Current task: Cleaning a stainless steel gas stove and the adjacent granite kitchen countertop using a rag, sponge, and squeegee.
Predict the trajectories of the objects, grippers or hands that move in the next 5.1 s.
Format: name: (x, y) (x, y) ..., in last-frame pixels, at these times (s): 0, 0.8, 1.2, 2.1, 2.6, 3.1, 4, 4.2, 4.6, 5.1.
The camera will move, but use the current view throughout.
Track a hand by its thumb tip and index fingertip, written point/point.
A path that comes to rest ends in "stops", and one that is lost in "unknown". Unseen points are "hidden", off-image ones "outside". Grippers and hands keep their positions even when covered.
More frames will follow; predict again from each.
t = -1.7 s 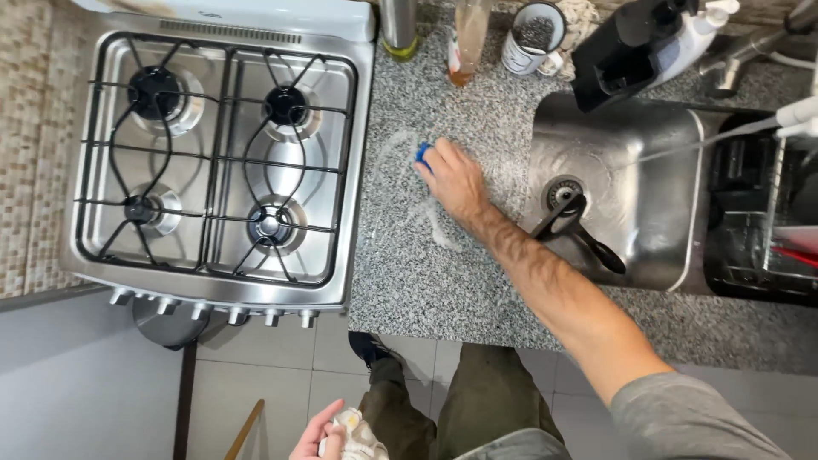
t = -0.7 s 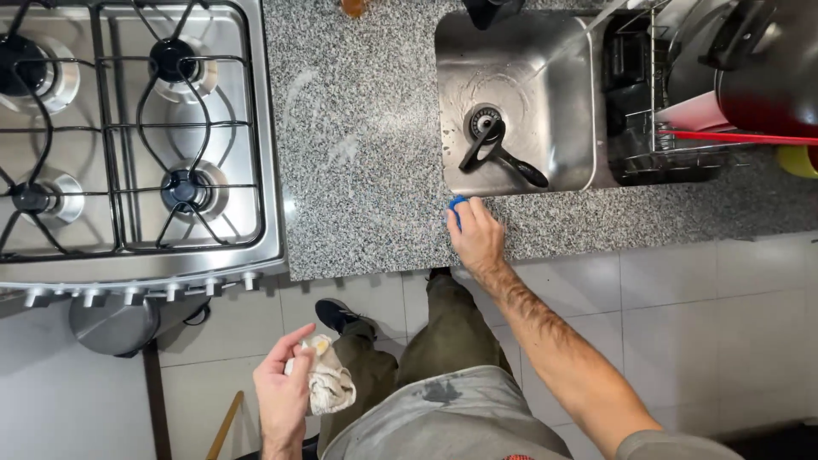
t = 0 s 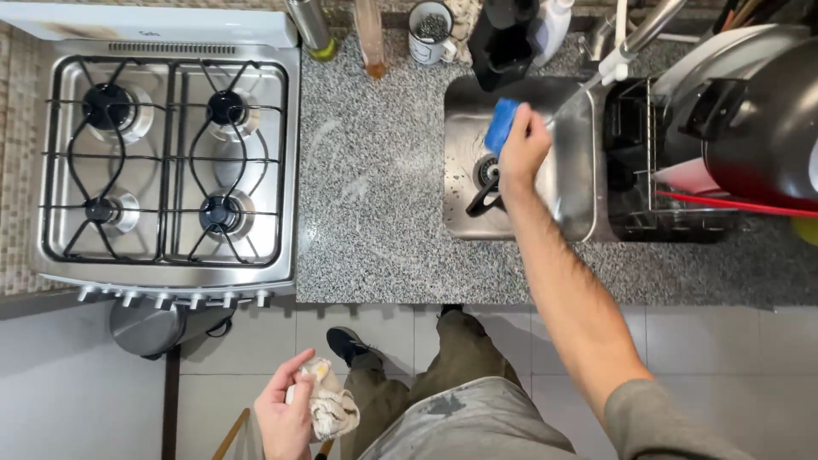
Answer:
blue sponge: (502, 125) (495, 55) stops
off-white rag: (329, 402) (337, 410) (344, 409) (405, 359) (393, 361) (371, 369) (351, 399) (356, 387) (368, 364) (356, 388)
black squeegee: (487, 197) (487, 197) (487, 197) (493, 203) (468, 212) (501, 183) (353, 157) (409, 162) (495, 152) (336, 105)
left hand: (309, 383)/(310, 356) (316, 391)/(316, 364) (319, 393)/(314, 367) (385, 338)/(381, 313) (374, 339)/(372, 313) (355, 348)/(352, 321) (331, 381)/(324, 355) (337, 369)/(330, 342) (350, 344)/(345, 316) (329, 375)/(326, 350)
right hand: (520, 111)/(506, 119) (562, 92)/(554, 96) (585, 69)/(578, 94) (500, 211)/(505, 204) (456, 177)/(453, 171) (509, 200)/(515, 186) (384, 174)/(371, 162) (448, 176)/(429, 163) (517, 168)/(521, 153) (360, 124)/(365, 108)

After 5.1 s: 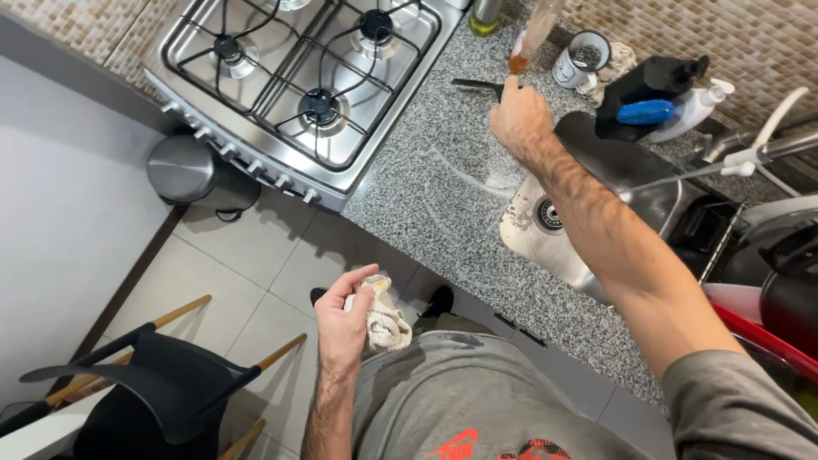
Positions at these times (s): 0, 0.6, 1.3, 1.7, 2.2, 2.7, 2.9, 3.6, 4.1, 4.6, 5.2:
off-white rag: (385, 318) (359, 329) (379, 306) (369, 312) (352, 324) (371, 315) (379, 309) (361, 320) (353, 330) (383, 301) (357, 328)
black squeegee: (486, 86) (435, 150) (567, 175) (427, 141) (389, 195) (521, 204) (575, 211) (456, 117) (466, 188) (552, 186) (407, 208)
left hand: (370, 294)/(377, 272) (348, 307)/(353, 281) (370, 281)/(377, 256) (360, 287)/(368, 260) (342, 300)/(348, 273) (363, 290)/(370, 263) (371, 284)/(379, 258) (352, 295)/(358, 269) (343, 304)/(349, 278) (373, 277)/(381, 253) (348, 304)/(353, 279)
right hand: (502, 111)/(513, 101) (463, 168)/(461, 153) (596, 199)/(598, 176) (450, 167)/(450, 150) (422, 207)/(410, 196) (566, 219)/(547, 202) (610, 226)/(602, 210) (469, 139)/(475, 119) (507, 206)/(492, 186) (582, 220)/(579, 192) (442, 215)/(423, 201)

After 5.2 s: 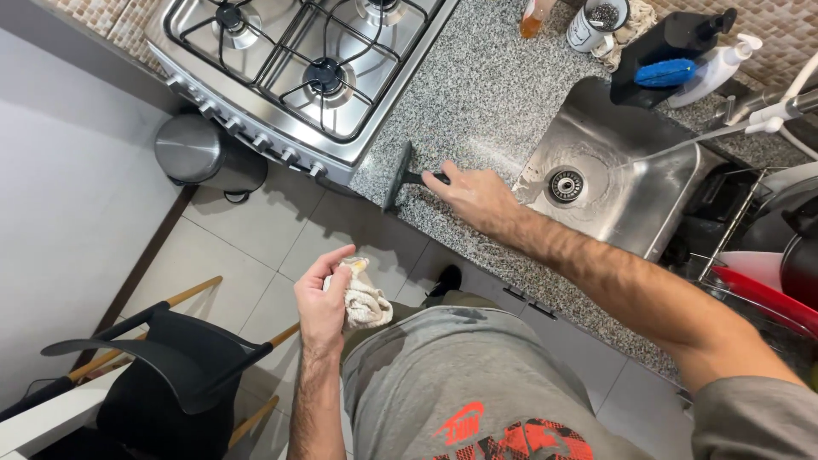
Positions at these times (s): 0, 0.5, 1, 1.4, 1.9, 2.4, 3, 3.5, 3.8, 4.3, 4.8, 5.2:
off-white rag: (363, 296) (393, 286) (431, 263) (476, 226) (533, 176) (482, 214) (400, 214) (456, 217) (531, 190) (560, 225) (478, 207) (478, 207)
black squeegee: (410, 178) (583, 222) (590, 207) (625, 166) (590, 213) (595, 126) (527, 248) (633, 211) (633, 222) (684, 166) (682, 334) (626, 320)
left hand: (353, 273)/(358, 248) (382, 261)/(389, 239) (424, 233)/(436, 214) (477, 186)/(488, 168) (557, 142)/(573, 121) (480, 172)/(482, 144) (384, 179)/(390, 159) (456, 179)/(459, 162) (539, 155)/(547, 139) (574, 182)/(585, 167) (483, 171)/(489, 157) (480, 173)/(486, 157)
right hand: (447, 184)/(427, 171) (648, 218)/(608, 205) (642, 235)/(629, 200) (652, 221)/(661, 186) (638, 241)/(641, 215) (620, 182)/(623, 142) (586, 249)/(554, 240) (712, 231)/(667, 205) (698, 250)/(689, 223) (716, 226)/(723, 186) (721, 321)/(697, 308) (647, 291)/(627, 285)

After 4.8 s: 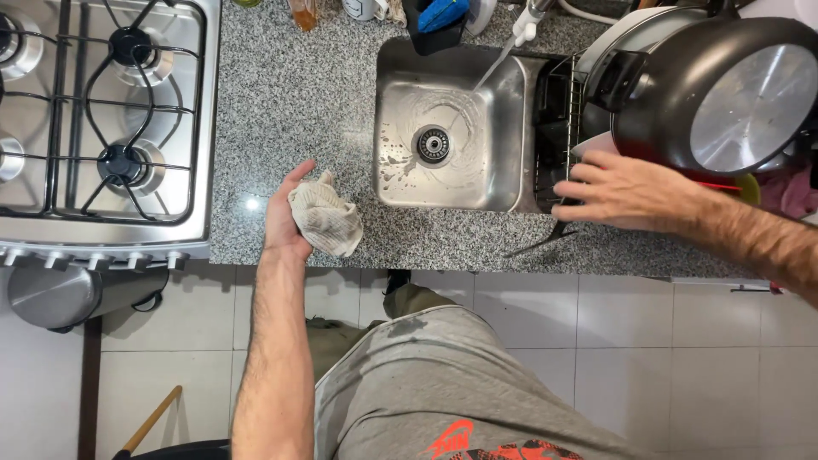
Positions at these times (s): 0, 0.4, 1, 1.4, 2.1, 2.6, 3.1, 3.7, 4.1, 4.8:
off-white rag: (326, 216) (328, 214) (327, 218) (359, 160) (390, 223) (322, 240) (335, 224) (369, 204) (395, 166) (390, 56)
black squeegee: (553, 236) (510, 245) (478, 138) (482, 149) (435, 100) outside outside stops
left hand: (306, 182)/(311, 162) (306, 185)/(310, 162) (307, 179)/(316, 161) (341, 130)/(345, 103) (376, 190)/(377, 159) (296, 218)/(290, 177) (305, 200)/(303, 165) (347, 171)/(352, 139) (376, 141)/(387, 104) outside
right hand: (586, 203)/(563, 201) (524, 205)/(506, 208) (521, 111)/(501, 99) (544, 150)/(531, 123) (480, 139)/(478, 118) outside outside (555, 1)/(528, 14) (464, 125)/(439, 132) (401, 121)/(418, 53)

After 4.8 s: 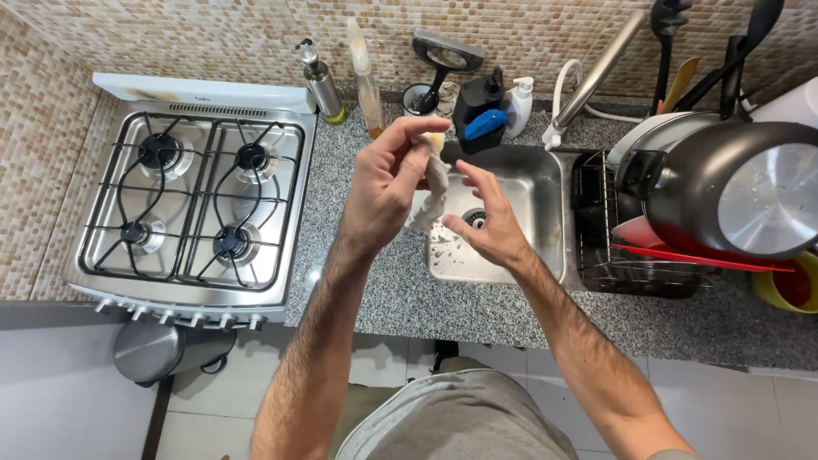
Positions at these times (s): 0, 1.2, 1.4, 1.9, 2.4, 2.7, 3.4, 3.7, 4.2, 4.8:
off-white rag: (431, 183) (335, 145) (347, 192) (376, 255) (371, 243) (399, 256) (442, 228) (385, 170) (325, 199) (296, 290)
left hand: (420, 147)/(446, 123) (202, 128)/(206, 105) (256, 219)/(259, 204) (294, 250)/(289, 237) (362, 265)/(365, 260) (380, 247)/(390, 237) (414, 272)/(425, 255) (346, 346)/(350, 323) (279, 411)/(280, 386) (247, 402)/(254, 379)
right hand: (441, 220)/(454, 171) (427, 149)/(435, 136) (429, 229)/(434, 219) (447, 263)/(453, 249) (416, 271)/(423, 253) (424, 235)/(409, 252) (472, 209)/(460, 202) (373, 199)/(377, 169) (317, 231)/(303, 206) (307, 324)/(292, 295)

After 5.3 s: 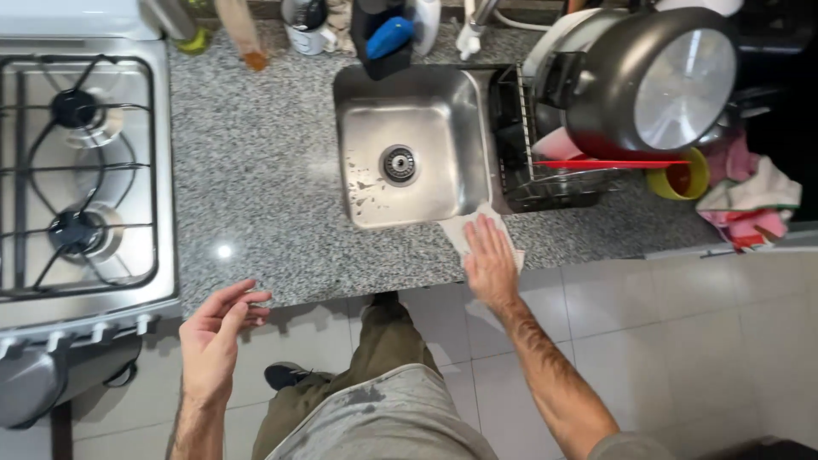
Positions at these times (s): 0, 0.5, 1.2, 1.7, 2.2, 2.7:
off-white rag: (479, 236) (590, 223) (286, 121) (192, 262) (242, 121) (200, 157)
left hand: (240, 308)/(248, 287) (256, 323)/(259, 301) (137, 401)/(143, 376) (80, 407)/(86, 382) outside unknown
right hand: (467, 255)/(466, 222) (557, 240)/(573, 213) (278, 154)/(264, 119) (204, 295)/(169, 270) (218, 158)/(210, 124) (204, 231)/(197, 198)

